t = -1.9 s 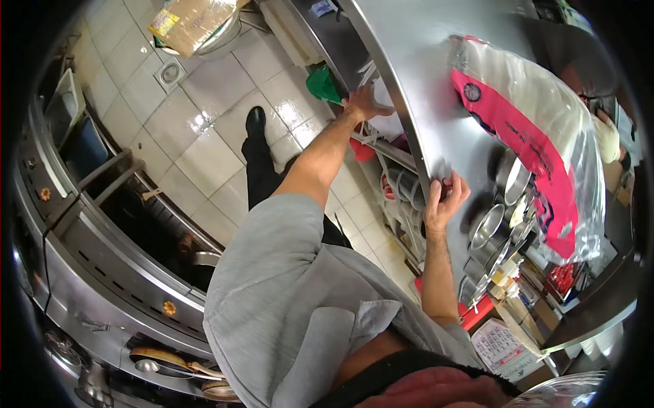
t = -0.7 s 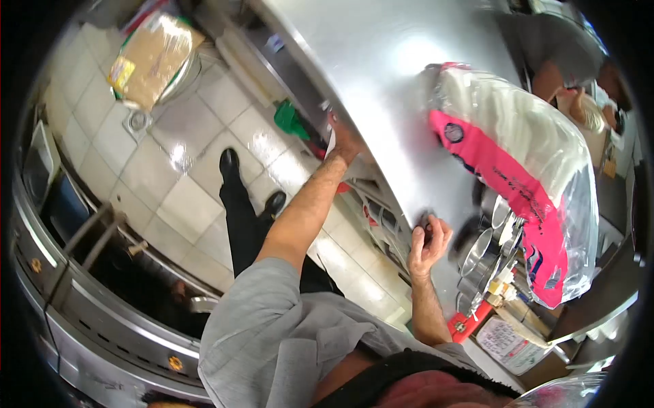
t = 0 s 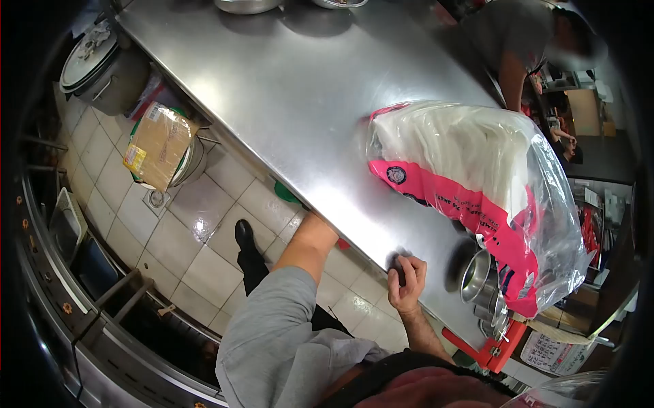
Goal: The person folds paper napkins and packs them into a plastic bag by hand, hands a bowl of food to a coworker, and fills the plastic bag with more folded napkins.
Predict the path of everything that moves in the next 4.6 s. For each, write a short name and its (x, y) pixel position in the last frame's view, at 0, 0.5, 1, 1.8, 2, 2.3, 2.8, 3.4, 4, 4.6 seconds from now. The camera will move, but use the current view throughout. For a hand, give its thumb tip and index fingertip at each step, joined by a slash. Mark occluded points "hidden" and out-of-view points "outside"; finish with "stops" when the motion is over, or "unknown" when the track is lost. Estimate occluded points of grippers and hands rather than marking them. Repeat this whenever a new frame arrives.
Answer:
stack of white paper napkins: hidden hidden hidden (335, 312) (396, 292) (407, 273) (403, 275) (429, 320) (445, 320) (437, 255)
left hand: (361, 164)/(359, 162) (366, 163)/(364, 160) (337, 159)/(339, 156) (312, 349)/(310, 298) (387, 322)/(369, 266) (403, 274)/(377, 244) (408, 286)/(368, 244) (427, 339)/(425, 293) (437, 319)/(439, 296) (421, 257)/(422, 239)
right hand: (393, 269)/(400, 256) (393, 269)/(399, 256) (394, 270)/(402, 257) (411, 297)/(358, 272) (444, 315)/(431, 255) (436, 276)/(438, 238) (431, 278)/(442, 241) (447, 334)/(449, 283) (439, 341)/(478, 307) (439, 275)/(460, 253)

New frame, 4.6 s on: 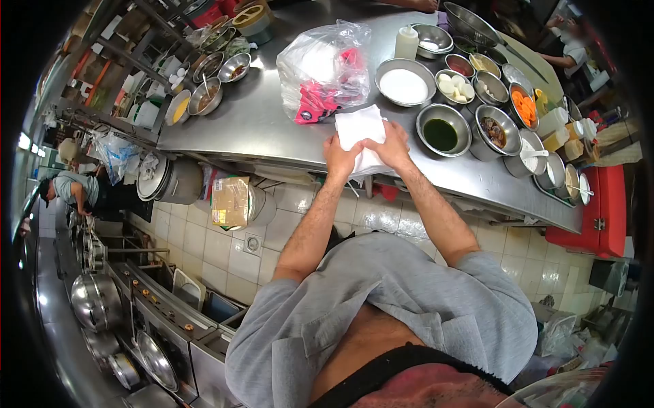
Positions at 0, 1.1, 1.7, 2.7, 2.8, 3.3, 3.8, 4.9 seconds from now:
clear and pink plastic bag: (324, 71) (324, 71) (324, 71) (324, 71) (324, 71) (300, 73) (300, 75) (312, 77)
stack of white paper napkins: (361, 133) (375, 156) (358, 139) (379, 166) (383, 157) (341, 77) (308, 64) (338, 50)
left hand: (355, 142)/(344, 132) (319, 147)/(362, 136) (373, 153)/(353, 134) (383, 174)/(352, 115) (377, 154)/(344, 106) (298, 63)/(296, 56) (292, 78)/(285, 70) (291, 96)/(290, 91)
right hand: (365, 141)/(382, 119) (396, 161)/(388, 135) (360, 181)/(382, 127) (388, 192)/(379, 157) (390, 182)/(384, 139) (338, 90)/(346, 70) (305, 65)/(311, 59) (338, 43)/(339, 45)

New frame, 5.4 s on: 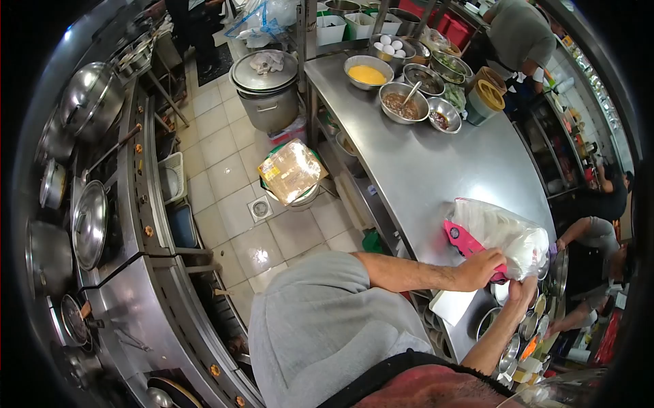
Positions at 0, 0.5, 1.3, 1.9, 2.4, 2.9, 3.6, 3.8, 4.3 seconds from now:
stack of white paper napkins: (524, 250) (513, 239) (495, 233) hidden hidden hidden hidden hidden hidden
steel bowl of dark seafood: (423, 79) (423, 79) (423, 79) (426, 80) (425, 80) (432, 84) (451, 69) (432, 57) (281, 48)
left hand: (496, 268)/(502, 262) (508, 276)/(508, 268) (485, 174)/(484, 163) (412, 74)/(406, 73) (409, 74)/(408, 75) (416, 76)/(416, 79) (434, 62)/(434, 64) (414, 51)/(414, 50) (259, 51)/(260, 53)
right hand: (535, 251)/(527, 243) (509, 258)/(516, 252) (514, 272)/(516, 274) (514, 252)/(515, 246) (513, 239)/(514, 230) (509, 236)/(511, 221) (508, 240)/(512, 220) (510, 243)/(517, 221) (523, 245)/(537, 226)

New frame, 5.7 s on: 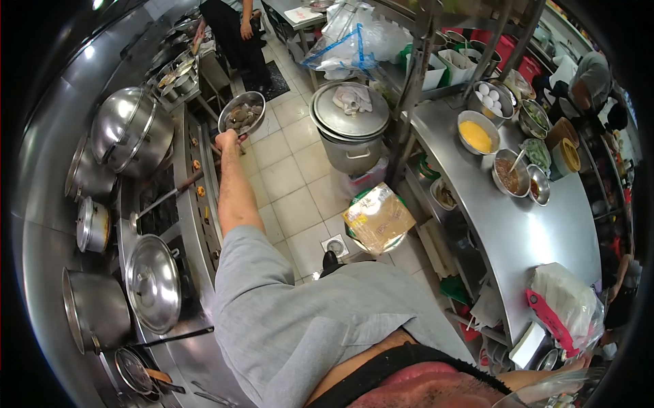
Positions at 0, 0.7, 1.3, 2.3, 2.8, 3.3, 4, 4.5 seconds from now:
steel bowl of dark seafood: (242, 114) (233, 96) (234, 67) hidden hidden hidden hidden hidden
left hand: (231, 129)/(232, 129) (223, 108)/(223, 108) (226, 76)/(226, 77) (190, 34)/(204, 29) (326, 174)/(326, 187) (453, 301)/(450, 295) (490, 349)/(488, 342) (527, 348)/(527, 334)
right hand: (583, 355)/(587, 352) (557, 318)/(562, 313) (488, 291)/(494, 289) (443, 323)/(456, 320) (425, 361)/(435, 359) (454, 394)/(461, 392) (528, 364)/(534, 364) (535, 344)/(536, 343)

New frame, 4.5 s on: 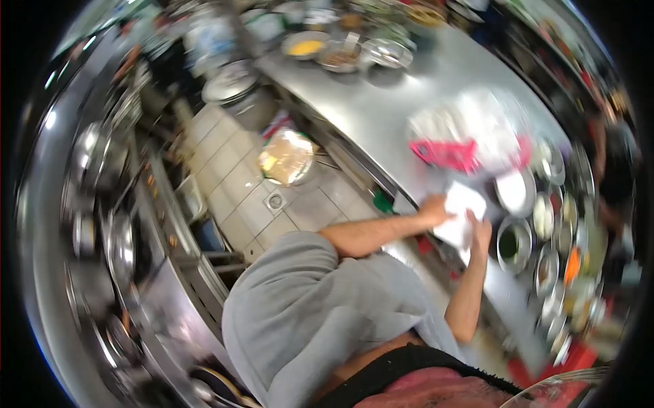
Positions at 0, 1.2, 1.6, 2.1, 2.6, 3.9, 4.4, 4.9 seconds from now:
clear and pink plastic bag: (470, 135) (470, 135) (470, 135) (470, 135) (470, 135) (469, 133) (464, 140) (463, 147)
stack of white paper napkins: (460, 215) (422, 210) (413, 203) (424, 168) (438, 206) (488, 126) (494, 122) (472, 117)
left hand: (454, 214)/(448, 198) (399, 168)/(422, 181) (406, 203)/(393, 184) (405, 192)/(397, 167) (423, 222)/(431, 198) (477, 130)/(472, 119) (485, 166)/(485, 158) (481, 153)/(482, 145)
right hand: (468, 208)/(480, 213) (434, 208)/(440, 190) (412, 209)/(427, 183) (390, 194)/(429, 177) (427, 219)/(439, 200) (503, 119)/(505, 112) (502, 129)/(509, 127) (476, 138)/(487, 97)

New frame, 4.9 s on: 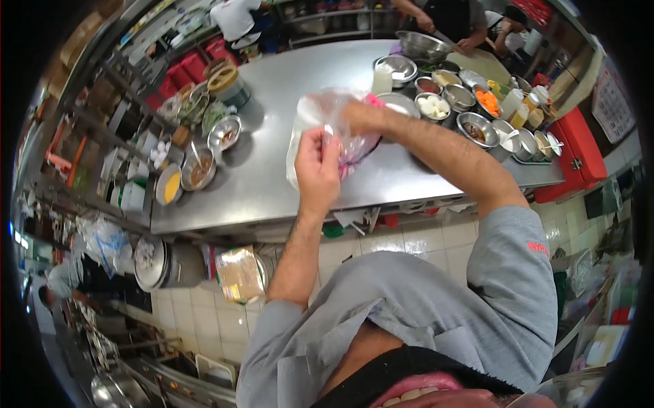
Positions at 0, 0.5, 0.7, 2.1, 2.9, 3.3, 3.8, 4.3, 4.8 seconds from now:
clear and pink plastic bag: (332, 138) (311, 141) (310, 132) hidden (348, 298) (344, 299) stops
stack of white paper napkins: hidden hidden hidden hidden (319, 183) (319, 183) (319, 183) (316, 185) (331, 175)
left hand: (336, 135)/(331, 129) (263, 123)/(258, 118) (259, 128)/(253, 125) unknown
right hand: (329, 125)/(306, 93) (304, 114)/(287, 106) (295, 94)/(278, 94) unknown

